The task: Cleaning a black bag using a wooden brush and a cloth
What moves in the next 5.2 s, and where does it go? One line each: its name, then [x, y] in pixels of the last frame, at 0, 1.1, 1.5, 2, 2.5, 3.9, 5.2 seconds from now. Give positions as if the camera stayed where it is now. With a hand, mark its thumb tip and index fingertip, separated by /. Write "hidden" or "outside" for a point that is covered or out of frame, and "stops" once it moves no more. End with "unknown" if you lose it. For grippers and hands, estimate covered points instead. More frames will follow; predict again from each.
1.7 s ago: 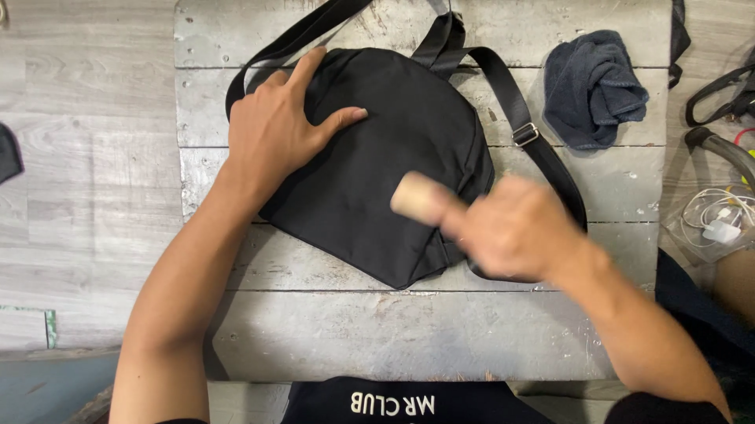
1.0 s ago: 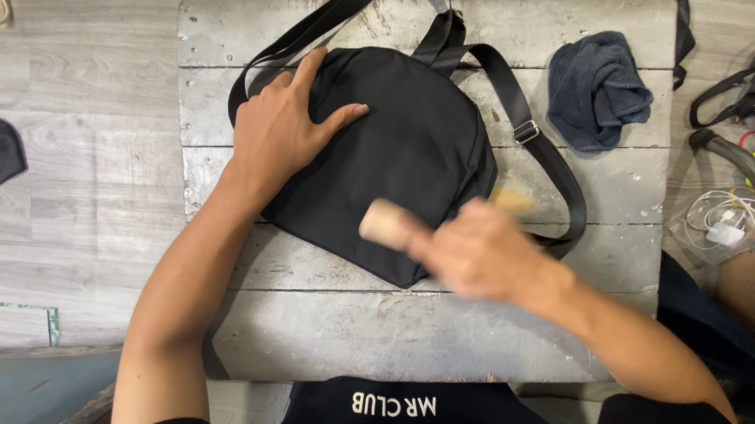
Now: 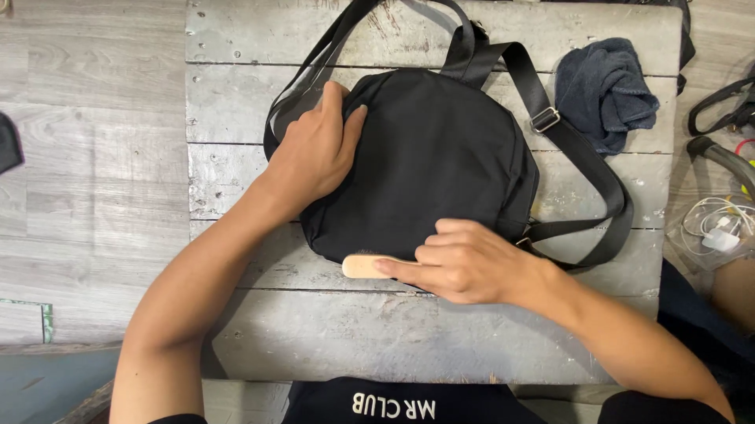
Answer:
black backpack: [415, 168] [428, 185] [424, 189] [415, 190] [421, 186] [391, 173] [393, 174]
wooden brush: [387, 267] [397, 206] [438, 157] [432, 174] [406, 261] [424, 249] [430, 211]
left hand: [361, 111]/[347, 107] [363, 114]/[362, 118] [363, 113]/[363, 115] [357, 107]/[350, 107] [357, 106]/[354, 106] [334, 85]/[335, 77] [339, 89]/[339, 74]
right hand: [409, 277]/[379, 264] [415, 217]/[411, 209] [459, 167]/[453, 152] [439, 192]/[427, 158] [432, 260]/[391, 261] [460, 248]/[405, 238] [447, 227]/[425, 193]

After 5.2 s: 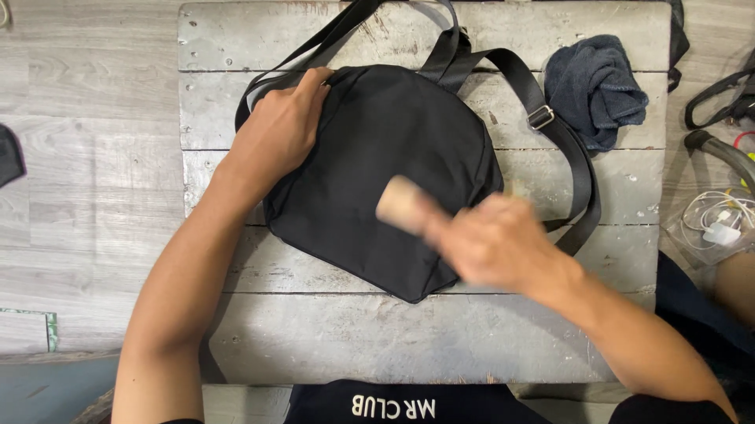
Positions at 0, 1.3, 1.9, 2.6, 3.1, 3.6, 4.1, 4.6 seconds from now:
black backpack: [383, 177] [410, 195] [413, 190] [420, 193] [421, 197] [420, 196] [419, 208] [423, 201]
wooden brush: [419, 213] [427, 174] [403, 252] [400, 224] [390, 261] [393, 218] [398, 186] [396, 241]
left hand: [327, 95]/[327, 80] [340, 122]/[346, 105] [333, 132]/[348, 106] [335, 147]/[349, 112] [341, 146]/[352, 119] [341, 145]/[352, 122] [343, 143]/[354, 121] [346, 133]/[358, 119]
right hand: [437, 228]/[414, 195] [441, 196]/[425, 169] [415, 259]/[419, 258] [419, 230]/[385, 215] [408, 267]/[378, 256] [412, 228]/[389, 215] [417, 195]/[415, 190] [418, 244]/[399, 240]

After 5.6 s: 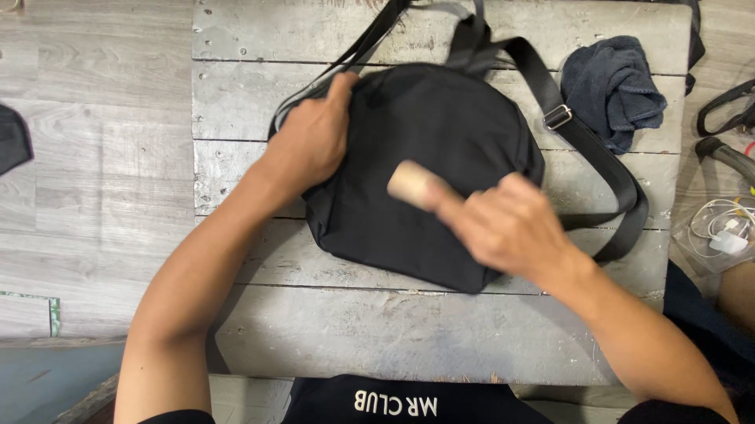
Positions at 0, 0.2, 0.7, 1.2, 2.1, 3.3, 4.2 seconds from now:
black backpack: [419, 174] [409, 149] [400, 139] [407, 145] [402, 145] [413, 179] [431, 171]
wooden brush: [428, 192] [413, 258] [429, 249] [563, 131] [482, 268] [465, 289] [465, 289]
dark blue-gray cloth: [611, 91] [611, 91] [611, 91] [611, 91] [611, 91] [404, 202] [384, 196]
left hand: [339, 111]/[355, 85] [320, 98]/[335, 69] [315, 84]/[318, 70] [375, 117]/[384, 69] [400, 139]/[379, 49] [379, 107]/[354, 65] [386, 108]/[390, 70]
right hand: [453, 211]/[432, 197] [435, 258]/[407, 244] [441, 260]/[424, 236] [577, 148]/[584, 134] [501, 279]/[529, 255] [383, 227]/[395, 185] [350, 210]/[351, 200]

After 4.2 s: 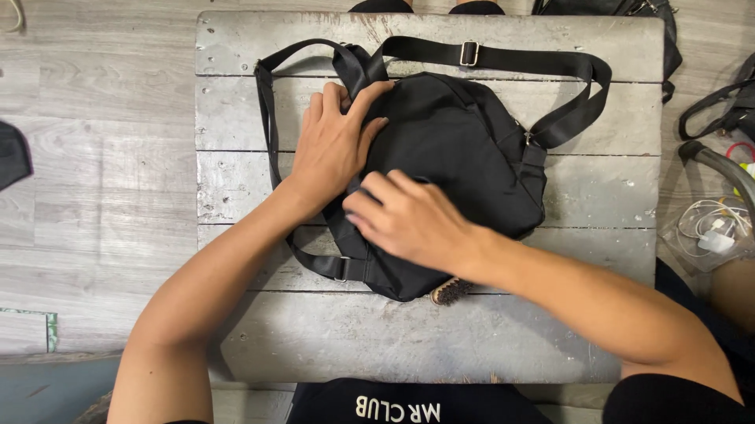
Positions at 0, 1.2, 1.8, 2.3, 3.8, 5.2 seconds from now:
black backpack: [427, 177] [428, 177] [426, 180] [423, 188] [427, 186] [443, 180]
dark blue-gray cloth: [383, 200] [431, 231] [439, 224] [381, 142] [432, 153] [719, 112]
left hand: [383, 118]/[386, 82] [382, 111]/[392, 75] [369, 112]/[391, 76] [347, 103]/[357, 74] [355, 111]/[361, 82] [415, 209]/[422, 128]
right hand: [351, 215]/[352, 205] [440, 254]/[404, 272] [446, 256]/[420, 265] [375, 157]/[367, 151] [420, 188]/[410, 201] outside

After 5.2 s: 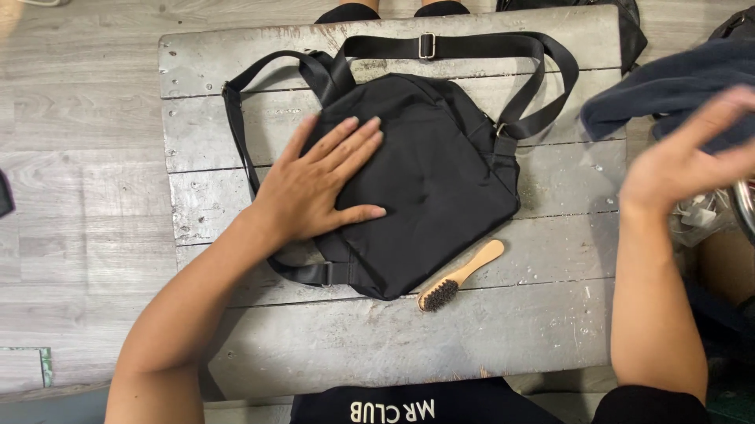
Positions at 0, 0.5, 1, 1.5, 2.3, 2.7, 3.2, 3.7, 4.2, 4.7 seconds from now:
black backpack: [407, 183] [400, 175] [391, 160] [331, 114] [362, 162] [366, 167] [357, 191] [355, 193] [363, 181] [364, 178]
wooden brush: [461, 274] [461, 274] [461, 274] [461, 274] [460, 272] [451, 235] [469, 171] [438, 187] [452, 169] [449, 151]
dark blue-gray cloth: [667, 92] [583, 95] [580, 99] [576, 97] [577, 110] stops
left hand: [382, 214]/[382, 133] [443, 289]/[418, 204] [379, 237]/[392, 210] [230, 152]/[239, 142] [386, 131]/[361, 62] [396, 131]/[361, 50] [383, 169]/[370, 84] [384, 190]/[372, 112] [395, 211]/[390, 109] [388, 240]/[378, 131]
right hand: [709, 93]/[702, 95] [567, 97]/[582, 86] [559, 101]/[578, 87] [557, 100]/[574, 86] [466, 287]/[468, 263] [474, 237]/[464, 231] [476, 178]/[481, 160] [461, 188]/[442, 170] [465, 178]/[455, 155] [460, 167]/[449, 144]

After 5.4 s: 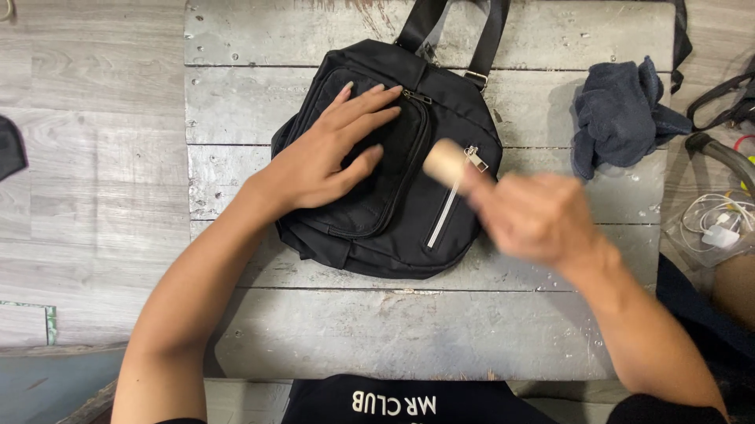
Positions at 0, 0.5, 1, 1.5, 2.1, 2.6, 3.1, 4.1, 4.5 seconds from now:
wooden brush: [460, 172] [471, 165] [451, 198] [447, 211] [535, 153] [444, 236] [457, 231] [454, 242] [486, 167]
left hand: [380, 163]/[404, 111] [388, 146]/[413, 108] stops
right hand: [469, 205]/[454, 188] [482, 191]/[463, 177] [472, 209]/[458, 191] [470, 215]/[456, 195] [533, 188]/[540, 178] [478, 219]/[455, 210] [491, 215]/[467, 203] [478, 236]/[459, 221] [495, 193]/[479, 176]

